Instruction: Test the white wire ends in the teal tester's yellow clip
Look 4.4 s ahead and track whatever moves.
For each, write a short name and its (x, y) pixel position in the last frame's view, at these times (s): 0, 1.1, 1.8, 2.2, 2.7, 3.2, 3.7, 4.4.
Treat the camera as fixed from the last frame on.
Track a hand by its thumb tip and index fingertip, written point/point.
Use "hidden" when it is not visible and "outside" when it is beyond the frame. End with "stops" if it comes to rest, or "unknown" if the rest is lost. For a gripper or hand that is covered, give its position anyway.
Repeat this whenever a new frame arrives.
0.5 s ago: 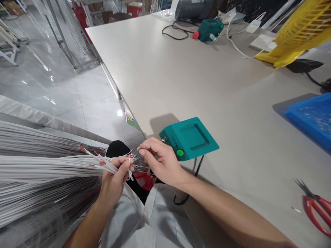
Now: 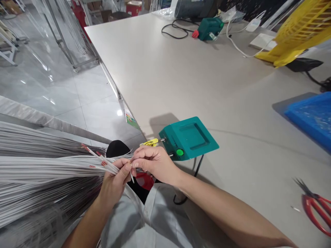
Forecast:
left hand: (131, 163)/(133, 173) (132, 164)/(135, 167) (134, 165)/(136, 167) (130, 163)/(130, 164) (130, 164)/(130, 164) (134, 166)/(137, 174) (130, 164)/(132, 165) (134, 163)/(133, 164)
right hand: (132, 162)/(132, 165) (140, 161)/(135, 162) (135, 156)/(133, 159) (139, 157)/(137, 161) (137, 158)/(136, 161) (136, 161)/(135, 169) (141, 158)/(138, 159) (142, 159)/(139, 157)

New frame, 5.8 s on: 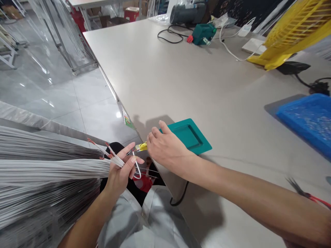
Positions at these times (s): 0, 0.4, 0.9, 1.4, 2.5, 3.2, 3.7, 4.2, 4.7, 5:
bunch of white wires with red tips: (117, 161) (122, 160) (122, 159) (115, 162) (125, 161) (111, 163) (112, 166) (106, 167) (109, 166) (109, 169)
left hand: (134, 156)/(133, 143) (137, 155)/(133, 142) (138, 153)/(134, 141) (131, 156)/(127, 144) (142, 167)/(140, 169) (129, 159)/(133, 152) (133, 163)/(134, 162) (127, 166)/(129, 169) (129, 163)/(130, 165) (129, 164)/(131, 167)
right hand: (151, 143)/(149, 143) (154, 144)/(154, 146) (151, 145)/(148, 137) (144, 156)/(141, 135) (131, 164)/(128, 169) (135, 160)/(128, 163) (137, 158)/(130, 159) (128, 167)/(128, 167) (130, 159)/(127, 162) (132, 160)/(128, 165)

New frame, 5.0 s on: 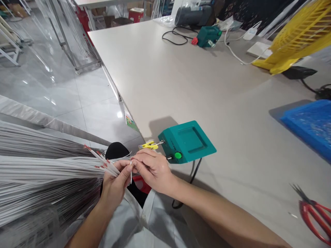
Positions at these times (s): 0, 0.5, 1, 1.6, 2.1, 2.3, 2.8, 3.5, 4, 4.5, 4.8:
bunch of white wires with red tips: (112, 169) (107, 167) (116, 170) (117, 162) (122, 157) (125, 156) (119, 159) (114, 165) (110, 167) (117, 173) (117, 165)
left hand: (132, 164)/(134, 167) (127, 160)/(129, 160) (138, 165)/(137, 168) (134, 157)/(131, 146) (140, 155)/(136, 144) (142, 154)/(137, 143) (136, 155)/(132, 144) (133, 163)/(129, 148) (127, 161)/(124, 148) (136, 167)/(133, 148) (134, 161)/(133, 148)
right hand: (136, 160)/(131, 166) (140, 159)/(135, 158) (137, 164)/(138, 166) (154, 147)/(152, 143) (155, 144)/(158, 147) (156, 144)/(159, 148) (151, 155)/(151, 140) (137, 155)/(135, 160) (137, 161)/(138, 167) (136, 160)/(137, 171) (145, 155)/(144, 157)

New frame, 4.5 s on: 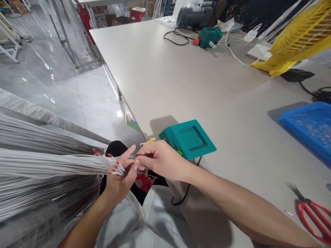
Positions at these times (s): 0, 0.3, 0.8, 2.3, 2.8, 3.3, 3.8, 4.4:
bunch of white wires with red tips: (119, 169) (118, 162) (121, 157) (133, 157) (123, 156) (110, 163) (113, 165) (114, 161)
left hand: (138, 164)/(134, 146) (135, 158)/(134, 146) (137, 154)/(137, 142) (135, 153)/(141, 144) (133, 153)/(137, 150) (130, 160)/(131, 165) (134, 163)/(137, 165) (136, 163)/(133, 159)
right hand: (137, 157)/(139, 168) (146, 153)/(145, 154) (153, 147)/(152, 144) (154, 145)/(156, 144) (151, 151)/(150, 136) (131, 160)/(126, 159) (138, 159)/(134, 161) (141, 161)/(136, 173)

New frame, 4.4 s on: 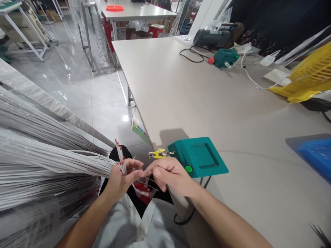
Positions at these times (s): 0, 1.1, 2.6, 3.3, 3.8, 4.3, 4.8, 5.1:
left hand: (144, 171)/(141, 167) (141, 164)/(143, 159) (141, 170)/(143, 173) (141, 171)/(141, 172) (138, 167)/(137, 169) (141, 169)/(140, 169) (140, 166)/(138, 167) (141, 169)/(139, 169)
right hand: (153, 170)/(145, 181) (145, 163)/(141, 167) (146, 169)/(142, 173) (143, 168)/(141, 170) (144, 165)/(141, 168) (144, 166)/(141, 167) (150, 160)/(149, 164) (147, 167)/(141, 161)

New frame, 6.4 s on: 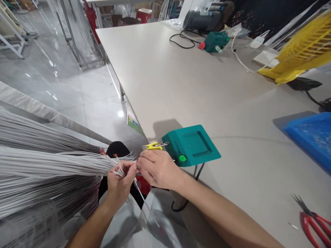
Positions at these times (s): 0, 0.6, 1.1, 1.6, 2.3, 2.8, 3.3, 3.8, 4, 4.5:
bunch of white wires with red tips: (119, 169) (119, 170) (115, 166) (116, 169) (110, 170) (119, 170) (115, 170) (113, 171) (118, 171) (127, 192)
left hand: (136, 165)/(137, 166) (138, 164)/(138, 168) (132, 160)/(132, 164) (136, 165)/(136, 166) (130, 165)/(131, 164) (138, 168)/(138, 170) (136, 165)/(134, 166) (134, 164)/(133, 166) (139, 169)/(137, 169) (128, 171)/(135, 166)
right hand: (140, 165)/(141, 169) (137, 159)/(135, 164) (142, 166)/(135, 167) (138, 158)/(134, 161) (140, 161)/(139, 167) (141, 165)/(139, 167) (140, 163)/(137, 161) (144, 159)/(140, 160) (139, 166)/(135, 167) (135, 167)/(138, 171)

